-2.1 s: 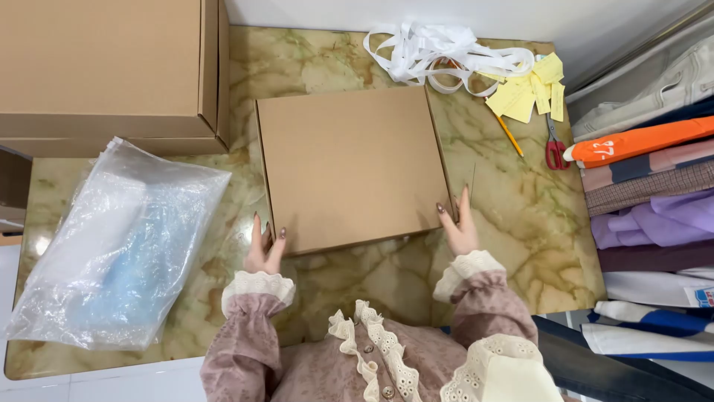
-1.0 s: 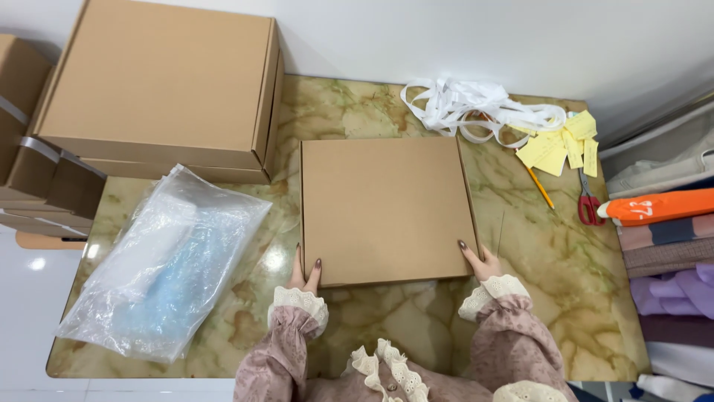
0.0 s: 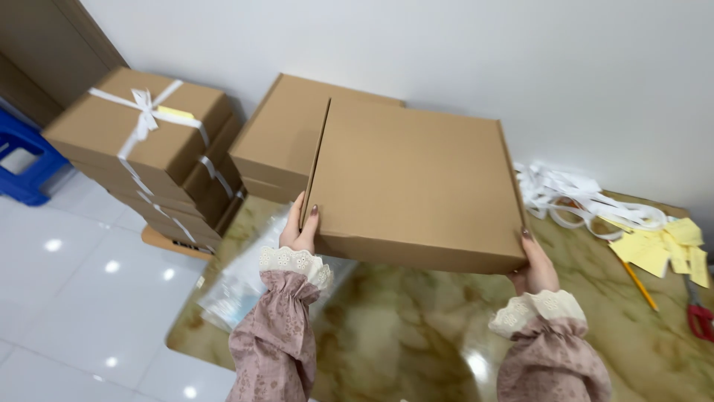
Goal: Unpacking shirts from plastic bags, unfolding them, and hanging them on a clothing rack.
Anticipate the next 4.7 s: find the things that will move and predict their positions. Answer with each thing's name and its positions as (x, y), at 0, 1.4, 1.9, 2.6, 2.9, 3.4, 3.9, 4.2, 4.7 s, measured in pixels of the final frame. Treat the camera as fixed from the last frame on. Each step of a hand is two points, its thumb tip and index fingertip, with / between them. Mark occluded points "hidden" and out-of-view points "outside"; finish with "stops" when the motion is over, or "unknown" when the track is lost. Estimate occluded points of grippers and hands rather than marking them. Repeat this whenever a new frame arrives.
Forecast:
brown cardboard box: (413, 181) (312, 126) stops
clear plastic zip bag: (248, 279) (248, 279) (319, 283) (363, 305) (423, 295) (444, 287) (449, 288) (446, 285) (470, 295)
white T-shirt: (278, 249) (278, 249) (282, 250) (334, 287) (397, 289) (433, 285) (428, 284) (427, 292) (419, 274)
left hand: (318, 206)/(304, 190) (243, 193)/(223, 190) (262, 256)/(247, 255) (309, 278)/(300, 285) (381, 291)/(369, 295) (424, 305)/(416, 291) (413, 310)/(405, 306) (422, 327)/(412, 333) (402, 299)/(398, 299)
right hand: (522, 228)/(523, 223) (363, 215)/(394, 206) (325, 285)/(330, 289) (383, 291)/(384, 290) (442, 283)/(443, 286) (472, 301)/(482, 289) (428, 310)/(437, 297) (446, 304)/(447, 303) (570, 359)/(570, 363)

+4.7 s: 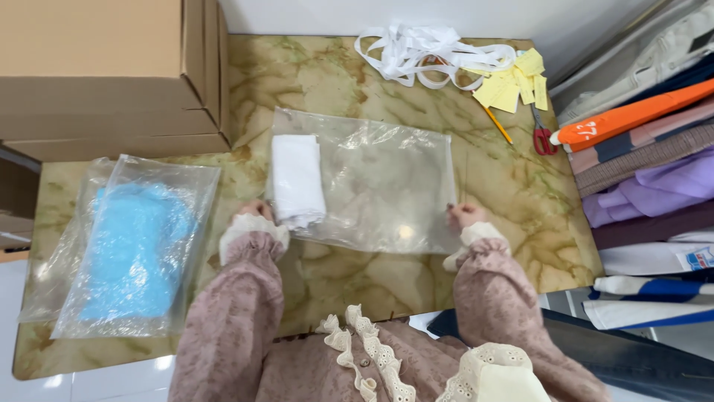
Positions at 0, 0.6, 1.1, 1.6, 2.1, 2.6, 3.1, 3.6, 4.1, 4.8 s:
clear plastic zip bag: (363, 182) (351, 161) (339, 152) (334, 154) (340, 153) (332, 138) (333, 129) (337, 121) (345, 123) (366, 147)
white T-shirt: (298, 181) (285, 135) (277, 122) stops
left hand: (271, 216)/(270, 218) (296, 193)/(308, 171) (383, 249)/(357, 238) (360, 267)/(358, 258) (396, 215)/(381, 211) (436, 167)/(435, 166) (435, 168)/(432, 165) (440, 119)/(444, 111) (429, 117)/(430, 107) (413, 231)/(401, 232)
right hand: (449, 207)/(450, 210) (415, 228)/(417, 228) (384, 230)/(390, 235) (414, 196)/(416, 200) (438, 175)/(434, 180) (439, 170)/(435, 173) (436, 174)/(433, 178) (410, 208)/(407, 213) (390, 245)/(391, 253) (400, 258)/(399, 262)

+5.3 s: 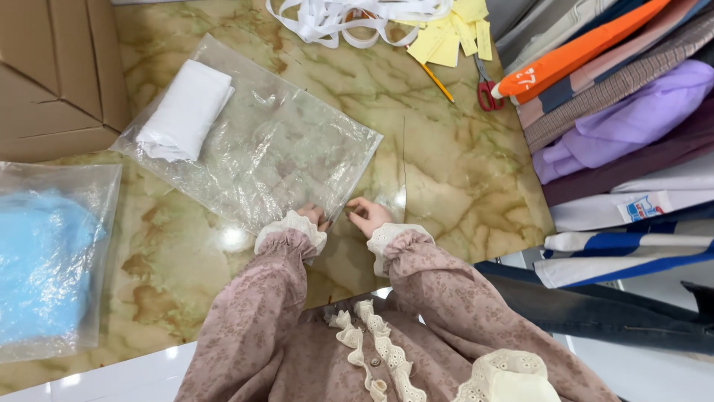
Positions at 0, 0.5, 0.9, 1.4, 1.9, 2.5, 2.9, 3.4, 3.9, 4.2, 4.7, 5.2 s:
clear plastic zip bag: (254, 141) (249, 135) (246, 134) (216, 104) (229, 122) (241, 126) (243, 131) (242, 130) (247, 131) (243, 129) (245, 131) (252, 124)
white T-shirt: (185, 112) (185, 112) (185, 112) (185, 112) (189, 95) (190, 98) (231, 122) (233, 132) (289, 154) (306, 161) (358, 176) (432, 164)
left hand: (328, 224)/(319, 222) (327, 223)/(320, 228) (308, 187)/(304, 194) (281, 168)/(273, 176) (158, 108)/(143, 97) (155, 113)/(134, 100) (164, 123)/(147, 113) (174, 132)/(147, 113) (185, 140)/(154, 118) (240, 153)/(212, 128) (271, 169)/(244, 144) (311, 181)/(289, 156)
right hand: (348, 215)/(348, 207) (338, 203)/(334, 193) (310, 185)/(305, 173) (225, 134)/(204, 94) (200, 116)/(166, 76) (193, 104)/(162, 90) (244, 127)/(222, 111) (224, 170)/(197, 123) (268, 181)/(291, 132) (290, 170)/(302, 138) (349, 204)/(375, 160) (419, 190)/(453, 157)

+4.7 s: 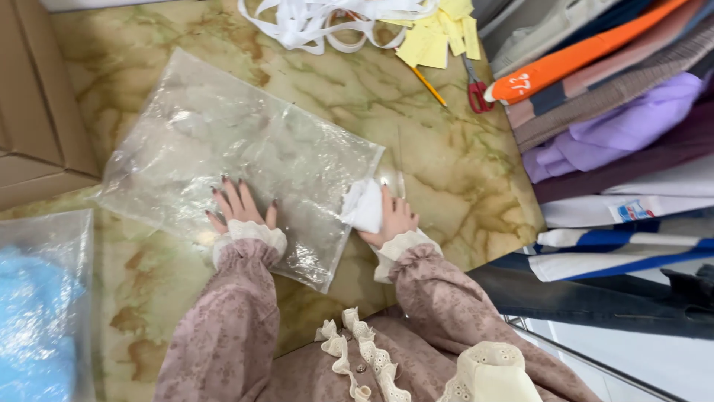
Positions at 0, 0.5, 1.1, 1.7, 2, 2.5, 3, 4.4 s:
clear plastic zip bag: (240, 168) (242, 163) (243, 168) (245, 186) (273, 187) (287, 182) (296, 183) (278, 182)
white T-shirt: (370, 209) (444, 189) (487, 187) stops
left hand: (273, 206)/(240, 182) (319, 216)/(292, 192) (310, 246)/(299, 213) (260, 299)/(260, 264) (251, 294)/(254, 262) (291, 274)/(287, 252) (256, 284)/(257, 265) (217, 204)/(189, 176)
right hand: (360, 235)/(383, 187) (428, 211)/(459, 175) (394, 177)/(412, 145) (358, 169)/(363, 171) (386, 169)/(384, 166) (401, 156)/(395, 153) (419, 137)/(407, 146) (358, 191)/(366, 162)

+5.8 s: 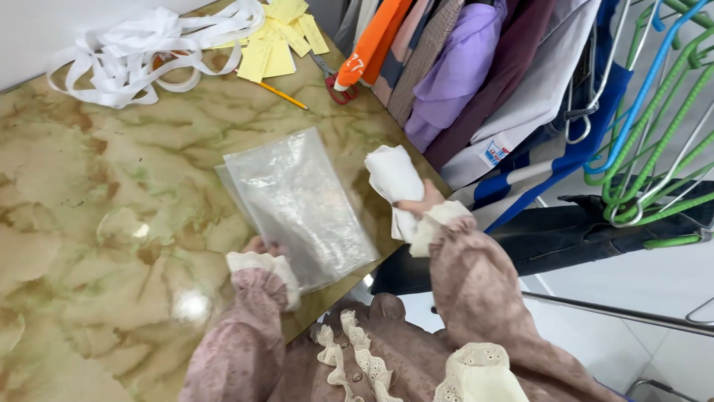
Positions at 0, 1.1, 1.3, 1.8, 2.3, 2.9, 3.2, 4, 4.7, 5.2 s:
clear plastic zip bag: (299, 207) (371, 171) stops
white T-shirt: (398, 190) (234, 216) (163, 236) (135, 240) (82, 298) (58, 318) (77, 312) (75, 300) (35, 305) (8, 326)
left hand: (290, 244)/(283, 239) (246, 246)/(247, 247) (205, 269)/(209, 269) (164, 288)/(174, 287) (164, 286)/(163, 292) (158, 302)/(146, 308) (163, 313)/(156, 322) (167, 298)/(140, 276) (109, 330)/(81, 309) (98, 318)/(49, 307)
right hand: (397, 204)/(418, 186) (270, 227)/(288, 192) (223, 240)/(236, 196) (225, 243)/(209, 203) (189, 271)/(192, 234) (184, 270)/(193, 243) (192, 261)/(202, 238) (194, 280)/(169, 251) (203, 248)/(204, 204) (158, 294)/(135, 255)

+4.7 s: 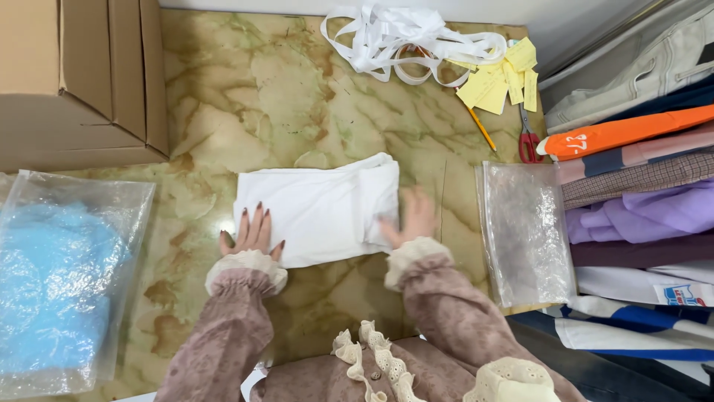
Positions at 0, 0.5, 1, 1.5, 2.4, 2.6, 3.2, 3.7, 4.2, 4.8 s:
white T-shirt: (318, 212) (287, 215) (297, 210) (294, 212) (309, 210) (307, 209) (303, 210) (304, 210) (308, 200) (311, 203)
left hand: (282, 244)/(269, 215) (273, 228)/(248, 198) (302, 215)/(276, 188) (296, 216)/(270, 189) (290, 224)/(267, 190) (308, 215)/(287, 184) stops
right hand: (380, 220)/(405, 187) (332, 237)/(334, 197) (407, 210)/(422, 186) (372, 208)/(387, 180) (398, 223)/(406, 185) (366, 247)/(352, 213) (364, 228)/(361, 222) (374, 189)/(371, 195) (407, 91)/(413, 86) (343, 226)/(345, 206)

